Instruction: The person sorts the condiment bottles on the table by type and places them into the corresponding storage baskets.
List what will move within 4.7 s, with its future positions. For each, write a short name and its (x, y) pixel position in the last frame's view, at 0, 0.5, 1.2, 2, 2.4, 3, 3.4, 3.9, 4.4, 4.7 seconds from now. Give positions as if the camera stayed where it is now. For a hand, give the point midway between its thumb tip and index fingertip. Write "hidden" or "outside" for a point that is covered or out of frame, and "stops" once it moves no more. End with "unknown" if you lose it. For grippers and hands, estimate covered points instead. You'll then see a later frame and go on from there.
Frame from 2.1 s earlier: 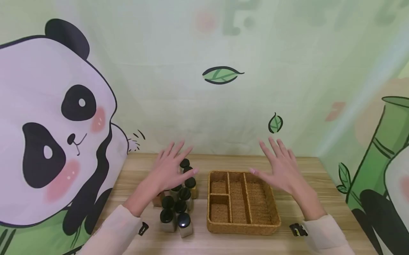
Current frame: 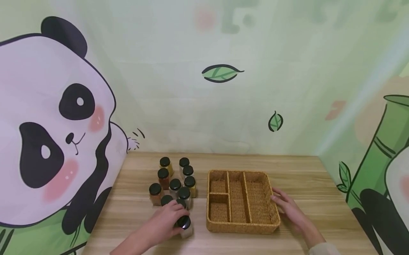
black-lidded jar of white seasoning: (185, 227) (196, 212) (231, 178) (237, 177) stops
left hand: (186, 215) (196, 200) (230, 166) (235, 168) (234, 169) (224, 168) (200, 172) (174, 194) (171, 210) (170, 210)

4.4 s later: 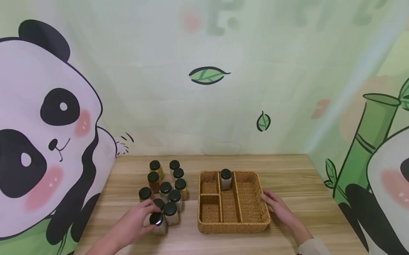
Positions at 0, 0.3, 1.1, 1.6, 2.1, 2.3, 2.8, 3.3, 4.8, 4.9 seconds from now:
black-lidded jar of white seasoning: (158, 224) (158, 224) (157, 226) (157, 226) (181, 202) (194, 193) (220, 185) (227, 187) stops
left hand: (161, 214) (161, 214) (159, 215) (161, 214) (180, 190) (193, 182) (218, 174) (225, 176) stops

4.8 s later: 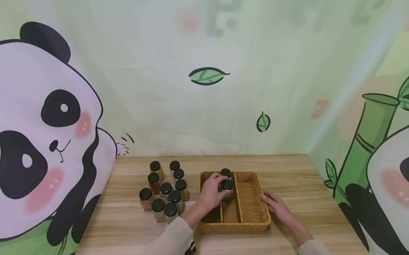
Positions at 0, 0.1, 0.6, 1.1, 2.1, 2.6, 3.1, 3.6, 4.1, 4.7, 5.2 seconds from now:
black-lidded jar of pale seasoning: (171, 212) (171, 212) (171, 212) (171, 212) (172, 214) (173, 214) (190, 199) (208, 194) (227, 196) (229, 198) (228, 200)
left hand: (226, 179) (225, 179) (208, 175) (176, 189) (173, 204) (175, 203) (191, 187) (208, 182) (224, 184) (227, 188) (227, 191)

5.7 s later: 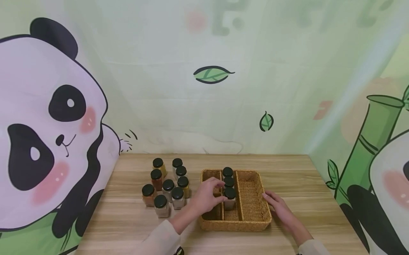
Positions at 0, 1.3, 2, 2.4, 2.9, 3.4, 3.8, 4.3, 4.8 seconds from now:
black-lidded jar of pale seasoning: (162, 206) (162, 206) (164, 208) (171, 209) (198, 197) (226, 204) (234, 207) stops
left hand: (222, 186) (166, 196) (166, 198) (174, 199) (198, 185) (225, 192) (233, 197) (233, 201) (231, 201)

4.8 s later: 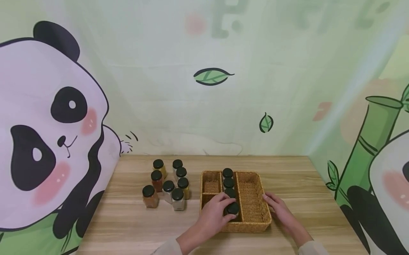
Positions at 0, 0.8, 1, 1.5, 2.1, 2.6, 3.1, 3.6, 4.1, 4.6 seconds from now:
black-lidded jar of orange-brown spice: (150, 196) (150, 196) (150, 196) (148, 195) (150, 195) (152, 195) (171, 187) (195, 177) (207, 174) (213, 176)
left hand: (232, 202) (177, 185) (162, 182) (154, 184) (154, 186) (157, 185) (174, 176) (196, 167) (208, 165) (212, 166)

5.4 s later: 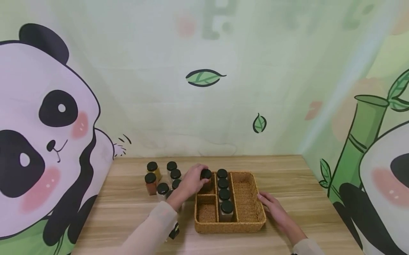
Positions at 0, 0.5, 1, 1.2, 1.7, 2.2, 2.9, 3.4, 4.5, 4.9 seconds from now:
black-lidded jar of white seasoning: (173, 202) (173, 202) (173, 202) (173, 201) (174, 205) (174, 205) (189, 196) (214, 181) (242, 175) (241, 178)
left hand: (206, 169) (184, 169) (174, 190) (174, 191) (174, 194) (175, 195) (190, 187) (213, 170) (240, 165) (240, 168)

